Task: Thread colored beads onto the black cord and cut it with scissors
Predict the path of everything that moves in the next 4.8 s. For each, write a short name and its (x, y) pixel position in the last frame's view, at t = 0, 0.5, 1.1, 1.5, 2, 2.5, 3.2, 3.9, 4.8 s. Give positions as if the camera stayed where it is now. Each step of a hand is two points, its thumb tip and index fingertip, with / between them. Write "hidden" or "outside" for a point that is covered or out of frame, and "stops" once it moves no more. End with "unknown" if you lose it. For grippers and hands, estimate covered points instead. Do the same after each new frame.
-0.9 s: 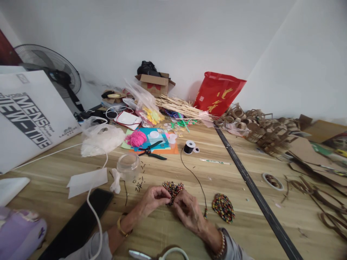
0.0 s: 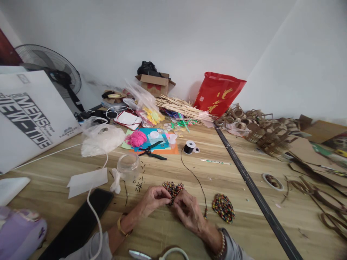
left hand: (172, 203)/(170, 200) (172, 203)/(171, 201) (172, 204)/(171, 202) (173, 205)/(170, 203) (173, 204)/(170, 204) (172, 201)/(169, 202) (171, 202)/(168, 203) (172, 202)/(169, 203) (163, 202)/(163, 207)
right hand: (175, 204)/(175, 208) (175, 204)/(175, 208) (175, 204)/(175, 208) (174, 204)/(173, 208) (184, 193)/(183, 201) (171, 205)/(171, 203) (171, 205)/(172, 206) (173, 202)/(173, 205) (177, 197)/(178, 202)

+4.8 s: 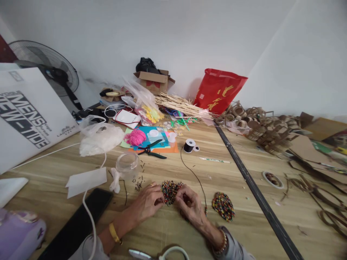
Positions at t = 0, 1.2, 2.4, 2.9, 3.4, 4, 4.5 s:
left hand: (163, 201)/(163, 206) (172, 200)/(170, 197) (173, 203)/(171, 199) stops

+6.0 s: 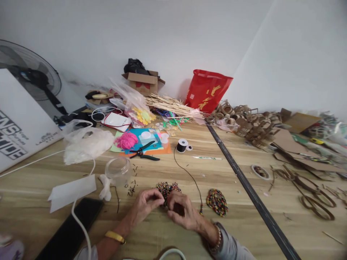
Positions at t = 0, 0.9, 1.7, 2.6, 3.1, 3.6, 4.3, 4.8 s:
left hand: (164, 201)/(162, 204) (164, 203)/(163, 206) (156, 188)/(159, 177) (154, 183)/(159, 176) (154, 182)/(162, 175) (160, 196)/(161, 198) (156, 204)/(156, 210) (160, 204)/(159, 208)
right hand: (168, 214)/(172, 214) (167, 205)/(166, 208) (169, 199)/(171, 203) (169, 199)/(172, 203) (168, 201)/(169, 204) (168, 201)/(168, 207) (169, 201)/(168, 205) (167, 206)/(167, 210)

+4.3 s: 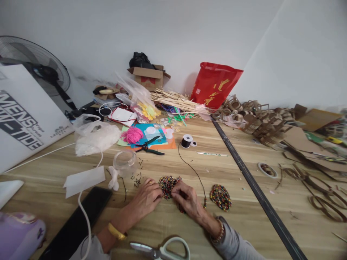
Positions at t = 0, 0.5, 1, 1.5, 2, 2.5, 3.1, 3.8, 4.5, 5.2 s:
small bead: hidden hidden (162, 186) (165, 190) (168, 192) (169, 192) (169, 193) (169, 193) (169, 194) (169, 197)
left hand: (161, 195)/(161, 201) (165, 196)/(164, 200) (161, 187)/(162, 188) (166, 192)/(164, 190) (169, 195)/(168, 193) (169, 196)/(168, 194) (169, 196)/(168, 194) (169, 197)/(169, 194) (169, 198)/(168, 195) (171, 200)/(168, 196)
right hand: (173, 194)/(173, 197) (171, 197)/(172, 201) (169, 204)/(166, 207) (174, 194)/(173, 200) (175, 195)/(173, 200) (174, 196)/(172, 199) (174, 196)/(173, 200) (174, 196)/(172, 199) (173, 197)/(172, 200) (173, 198)/(172, 202)

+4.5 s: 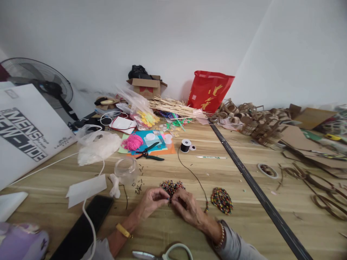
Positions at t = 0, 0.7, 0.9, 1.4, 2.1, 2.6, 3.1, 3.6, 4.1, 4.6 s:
black cord: (207, 200) (207, 200) (207, 200) (208, 200) (208, 200) (207, 199) (196, 203) (206, 201) (206, 199) (206, 198)
left hand: (169, 203)/(169, 200) (172, 205)/(168, 201) (172, 206)/(167, 204) (172, 202)/(169, 205) (172, 202)/(170, 205) (168, 197)/(168, 201) (168, 207)/(169, 209) (167, 205)/(169, 210) (165, 202)/(168, 204) (164, 199)/(167, 199)
right hand: (173, 202)/(173, 205) (173, 203)/(172, 207) (173, 204)/(172, 206) (173, 212)/(176, 214) (171, 203)/(171, 206) (181, 190)/(181, 193) (203, 187)/(200, 190) (170, 227)/(170, 225) (171, 201)/(171, 205) (171, 200)/(172, 205)

